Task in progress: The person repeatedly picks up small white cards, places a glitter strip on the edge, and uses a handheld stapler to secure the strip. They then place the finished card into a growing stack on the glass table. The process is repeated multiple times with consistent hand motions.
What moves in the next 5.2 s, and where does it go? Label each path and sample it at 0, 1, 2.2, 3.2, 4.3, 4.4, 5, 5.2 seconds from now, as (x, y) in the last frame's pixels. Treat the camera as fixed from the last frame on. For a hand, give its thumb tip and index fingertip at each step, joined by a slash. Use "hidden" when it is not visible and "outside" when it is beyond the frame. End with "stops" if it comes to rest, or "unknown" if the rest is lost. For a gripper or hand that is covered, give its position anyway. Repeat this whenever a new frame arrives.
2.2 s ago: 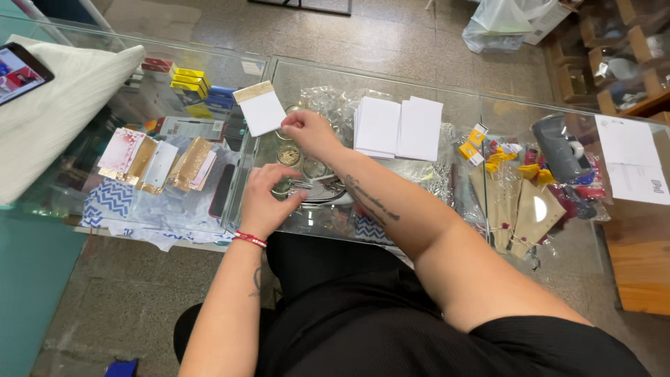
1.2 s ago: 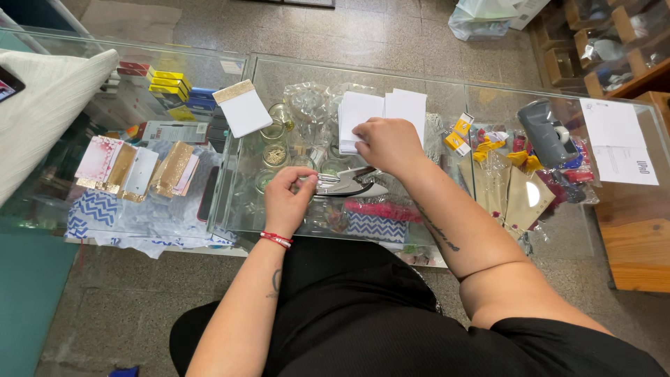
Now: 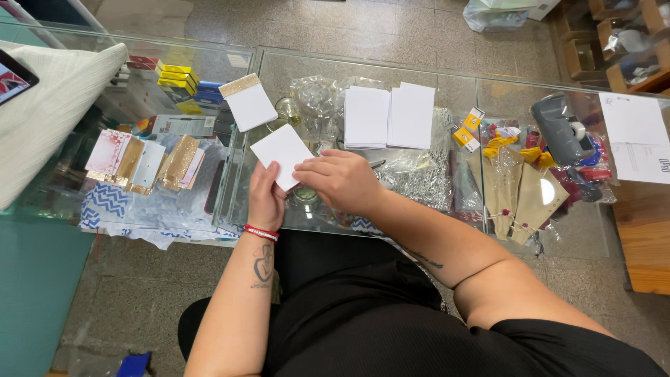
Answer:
bundle of small white cards: (284, 156) (288, 164) (288, 164) (260, 171) (273, 172) (275, 172) (270, 171) (270, 169)
left hand: (271, 161)/(278, 150) (283, 164)/(281, 149) (282, 166)/(280, 151) (257, 180)/(246, 166) (273, 181)/(265, 170) (275, 183)/(268, 172) (269, 183)/(261, 171) (267, 184)/(262, 170)
right hand: (304, 178)/(294, 177) (365, 118)/(360, 90) (357, 91)/(355, 91) (280, 173)/(273, 170) (278, 176)/(278, 153) (283, 170)/(277, 155) (283, 165)/(273, 163) (281, 168)/(277, 164)

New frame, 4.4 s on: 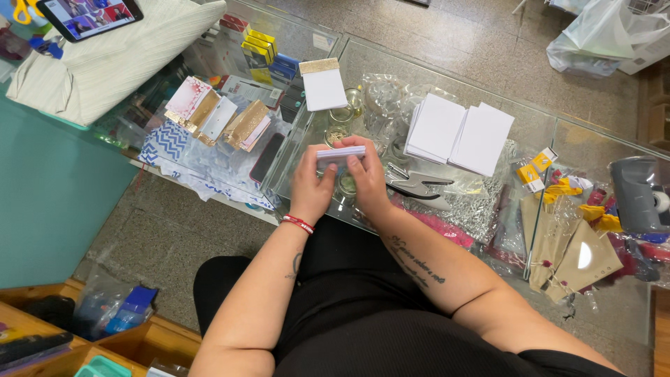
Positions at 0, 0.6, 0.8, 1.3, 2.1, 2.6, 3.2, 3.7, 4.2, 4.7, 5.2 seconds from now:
bundle of small white cards: (340, 156) (335, 154) (335, 152) (334, 153) (328, 157) (329, 166) (328, 171) (328, 143) (336, 136) (323, 128) (323, 128)
gold glitter strip: hidden hidden hidden (253, 114) (282, 103) (317, 143) (319, 149) (300, 143) (327, 162) (330, 157) (336, 154)
left hand: (333, 166)/(331, 154) (327, 165)/(324, 152) (325, 166)/(324, 151) (249, 135)/(243, 113) (270, 120)/(266, 103) (307, 160)/(308, 135) (320, 157)/(320, 150) (305, 137)/(308, 129) (327, 156)/(325, 151) stops
right hand: (349, 157)/(345, 140) (350, 152)/(339, 147) (345, 154)/(341, 150) (343, 155)/(341, 142) (338, 158)/(339, 138) (337, 165)/(343, 131) (336, 168)/(336, 134) (344, 153)/(355, 128) (343, 155)/(345, 148) (386, 184)/(401, 154) (392, 197)/(413, 172)

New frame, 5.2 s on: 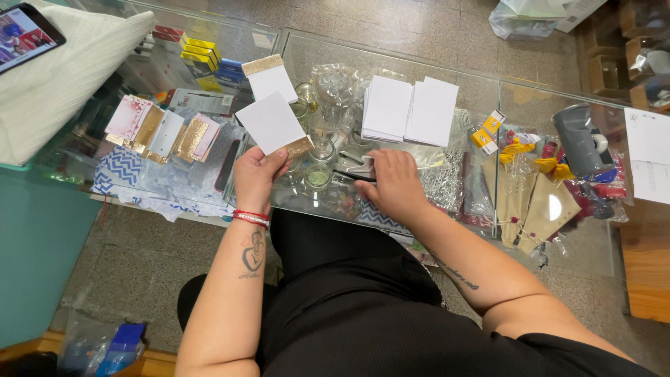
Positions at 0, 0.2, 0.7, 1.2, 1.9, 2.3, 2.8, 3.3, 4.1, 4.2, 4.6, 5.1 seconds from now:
chrome and black plier stapler: (364, 170) (339, 171) (332, 157) (334, 150) (330, 148) (328, 153) (344, 176) (343, 178) (342, 171) stops
bundle of small white cards: (273, 127) (291, 123) (300, 111) (300, 108) (297, 112) (291, 110) (275, 115) (304, 132) (273, 81) (269, 82) (273, 85) (272, 88)
gold glitter strip: (291, 151) (310, 149) (317, 141) (316, 139) (315, 141) (305, 140) (285, 146) (284, 150) (247, 62) (248, 58) (264, 58) (263, 63)
left hand: (285, 151)/(280, 145) (304, 151)/(298, 145) (311, 144)/(303, 139) (327, 145)/(305, 129) (354, 156)/(339, 151) (299, 142)/(306, 150) (288, 143)/(285, 140) (294, 151)/(289, 147) (251, 81)/(228, 69) (250, 74)/(230, 64) (260, 69)/(247, 59) (259, 76)/(240, 68)
right hand: (355, 184)/(370, 155) (331, 184)/(340, 162) (325, 163)/(322, 179) (330, 152)/(329, 178) (328, 155)/(333, 174) (326, 155)/(323, 173) (337, 194)/(349, 161) (335, 194)/(347, 161) (340, 189)/(344, 158) stops

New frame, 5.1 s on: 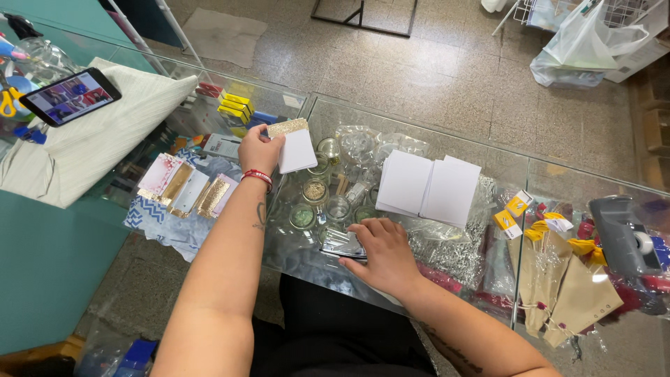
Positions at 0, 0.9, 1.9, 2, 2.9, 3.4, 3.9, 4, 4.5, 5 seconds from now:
bundle of small white cards: (404, 182) (404, 182) (405, 178) (404, 179) (388, 154) (325, 212) (329, 211) (330, 215) (323, 220) (322, 224)
left hand: (282, 137)/(266, 126) (307, 208)/(307, 195) (356, 246)/(358, 239) (354, 244)/(357, 240) (345, 236)/(352, 233) (321, 223)/(322, 207) (318, 224)/(318, 207) (321, 226)/(320, 210) (315, 234)/(307, 216) (315, 234)/(309, 218)
right hand: (346, 264)/(351, 231) (342, 263)/(350, 232) (400, 211)/(404, 196) (398, 209)/(403, 201) (414, 184)/(409, 176) (339, 259)/(333, 236) (385, 254)/(385, 231) (379, 254)/(377, 228) (338, 232)/(335, 228) (332, 241)/(335, 213)

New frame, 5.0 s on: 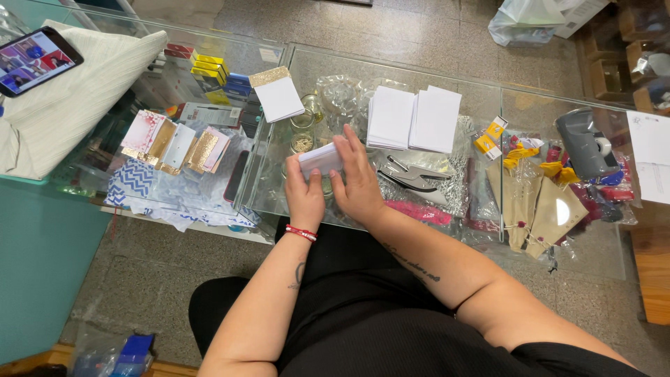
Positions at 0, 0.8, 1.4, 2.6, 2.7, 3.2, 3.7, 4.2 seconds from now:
bundle of small white cards: (319, 160) (320, 160) (320, 161) (317, 163) (318, 162) (320, 176) (323, 178) (325, 181)
gold glitter strip: (202, 150) (202, 150) hidden (195, 138) (190, 135) (296, 148) (310, 157) (309, 161)
left hand: (314, 171)/(307, 155) (310, 177)/(302, 151) (224, 161)/(220, 144) (203, 151)/(185, 133) (201, 146)/(178, 126) (297, 160)/(290, 143) (304, 158)/(303, 149) (311, 167)/(312, 153)
right hand: (333, 169)/(335, 136) (331, 164)/(333, 164) (332, 165)/(330, 162) (328, 166)/(324, 163) stops

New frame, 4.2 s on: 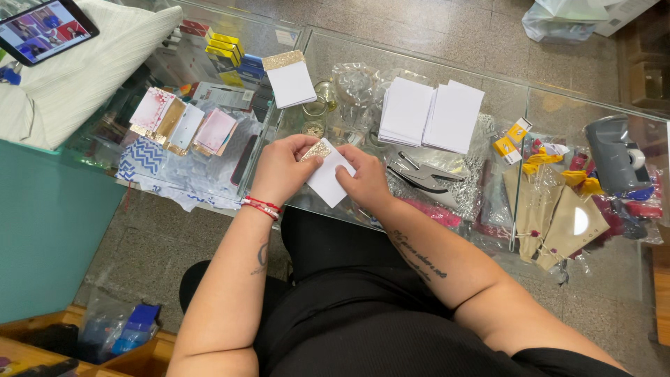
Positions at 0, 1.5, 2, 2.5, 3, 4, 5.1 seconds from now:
chrome and black plier stapler: (422, 176) (422, 176) (420, 175) (375, 173) (366, 162) (357, 156) (351, 150)
bundle of small white cards: (331, 174) (336, 135) (325, 126) (338, 121) (335, 116) (329, 112) (322, 110)
gold glitter strip: (315, 153) (343, 165) (342, 152) (358, 147) (358, 142) (349, 141) (341, 139)
left hand: (318, 158)/(319, 144) (337, 163)/(334, 156) (334, 154)/(330, 147) (349, 152)/(346, 146) (349, 146)/(346, 141) (338, 147)/(334, 144) (375, 172)/(359, 152)
right hand: (337, 168)/(329, 157) (353, 151)/(352, 159) (411, 190)/(436, 162) (369, 187)/(380, 171) (355, 175)/(359, 161) (366, 153)/(357, 175) (354, 151)/(357, 171)

